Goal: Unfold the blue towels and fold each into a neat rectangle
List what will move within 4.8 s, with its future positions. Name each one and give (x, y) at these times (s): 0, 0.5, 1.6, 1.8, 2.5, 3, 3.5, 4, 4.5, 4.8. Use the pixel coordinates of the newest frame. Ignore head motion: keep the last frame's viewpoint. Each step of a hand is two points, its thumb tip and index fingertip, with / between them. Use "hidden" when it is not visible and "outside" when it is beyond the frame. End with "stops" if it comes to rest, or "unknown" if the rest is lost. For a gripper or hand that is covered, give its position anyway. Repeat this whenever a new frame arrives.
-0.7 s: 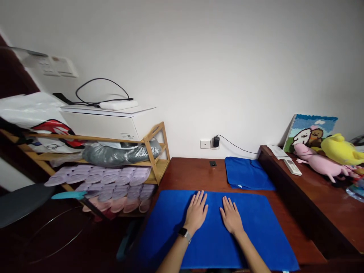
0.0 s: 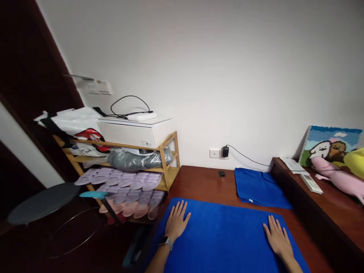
left hand: (189, 212)/(188, 201) (187, 211)/(184, 200) (194, 209)/(194, 196) (189, 210)/(186, 199) (216, 213)/(216, 203) (184, 199)/(184, 190) (208, 212)/(208, 202) (180, 205)/(180, 195) (201, 221)/(202, 208) (197, 234)/(199, 220)
right hand: (265, 224)/(268, 215) (259, 220)/(262, 210) (250, 218)/(252, 208) (263, 221)/(267, 212) (221, 213)/(222, 203) (258, 212)/(259, 202) (226, 213)/(227, 203) (267, 224)/(268, 214) (238, 225)/(240, 212) (241, 240)/(244, 225)

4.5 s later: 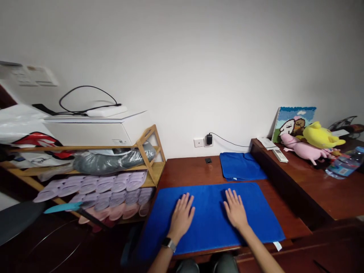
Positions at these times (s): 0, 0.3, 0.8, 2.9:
left hand: (192, 207)/(192, 195) (189, 219)/(190, 206) (165, 230)/(163, 216) (161, 240)/(161, 223)
right hand: (225, 202)/(226, 191) (228, 213)/(230, 201) (253, 218)/(256, 206) (209, 180)/(207, 176)

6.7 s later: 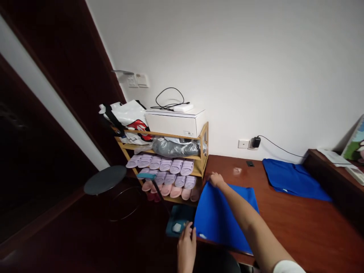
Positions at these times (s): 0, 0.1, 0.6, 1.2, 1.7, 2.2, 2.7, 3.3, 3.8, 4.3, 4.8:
blue towel: (225, 218) (224, 217) (224, 219) (244, 224) (319, 267) (330, 261) (304, 239) (250, 218) (247, 206) stops
left hand: (194, 226)/(194, 223) (193, 228)/(193, 226) (195, 231)/(196, 228) (204, 220)/(206, 218) (243, 209)/(231, 202) (247, 211)/(232, 195) (234, 197)/(223, 194) (228, 178)/(225, 181) (226, 173)/(229, 174) (237, 184)/(235, 177) (241, 183)/(240, 176)
right hand: (209, 181)/(207, 181) (208, 183)/(205, 181) (209, 181)/(205, 180) (262, 180)/(258, 181) (357, 217)/(336, 207) outside outside (264, 186)/(261, 187) (262, 181)/(257, 175) (255, 183)/(257, 177) (244, 182)/(243, 176)

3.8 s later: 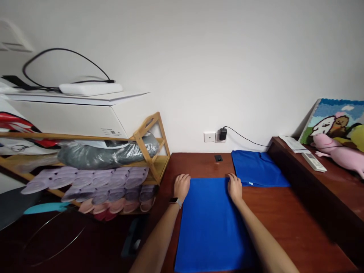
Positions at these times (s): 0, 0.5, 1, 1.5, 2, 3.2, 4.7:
left hand: (190, 178)/(193, 178) (203, 190)/(201, 180) (208, 188)/(207, 179) (199, 186)/(198, 176) (210, 191)/(212, 182) (211, 230)/(212, 213) (205, 235)/(201, 215)
right hand: (230, 181)/(226, 174) (223, 184)/(226, 177) (210, 187)/(210, 179) (224, 184)/(226, 176) (211, 189)/(210, 181) (217, 229)/(216, 212) (230, 230)/(231, 213)

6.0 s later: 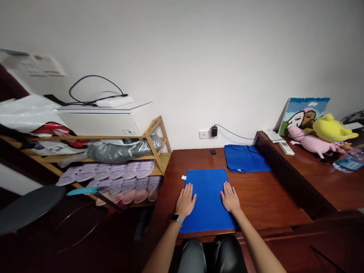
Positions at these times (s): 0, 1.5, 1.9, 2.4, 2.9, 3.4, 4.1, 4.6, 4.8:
left hand: (195, 195)/(192, 185) (204, 181)/(204, 174) (193, 182)/(191, 174) (169, 200)/(166, 192) (169, 197)/(168, 193) (201, 181)/(202, 173) (196, 180)/(195, 172) (203, 196)/(202, 186) (203, 183)/(203, 174)
right hand: (220, 192)/(223, 184) (205, 178)/(207, 172) (219, 177)/(221, 171) (246, 193)/(248, 187) (245, 192)/(245, 186) (202, 178)/(201, 172) (215, 178)/(216, 170) (211, 193)/(212, 184) (206, 180)/(206, 172)

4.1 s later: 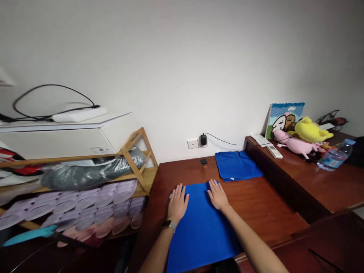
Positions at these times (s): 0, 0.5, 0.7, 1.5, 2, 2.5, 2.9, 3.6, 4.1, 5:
left hand: (188, 196)/(186, 186) (196, 215)/(195, 203) (195, 198)/(196, 188) (184, 197)/(183, 188) (196, 223)/(195, 210) (196, 199)/(197, 190) (188, 197)/(187, 188) (201, 219)/(200, 207) (191, 215)/(188, 202) (187, 231)/(185, 215)
right hand: (208, 191)/(209, 182) (206, 210)/(206, 199) (199, 194)/(199, 185) (210, 190)/(211, 181) (211, 222)/(213, 207) (199, 197)/(199, 188) (209, 192)/(210, 183) (206, 216)/(206, 204) (212, 207)/(213, 196) (217, 221)/(218, 207)

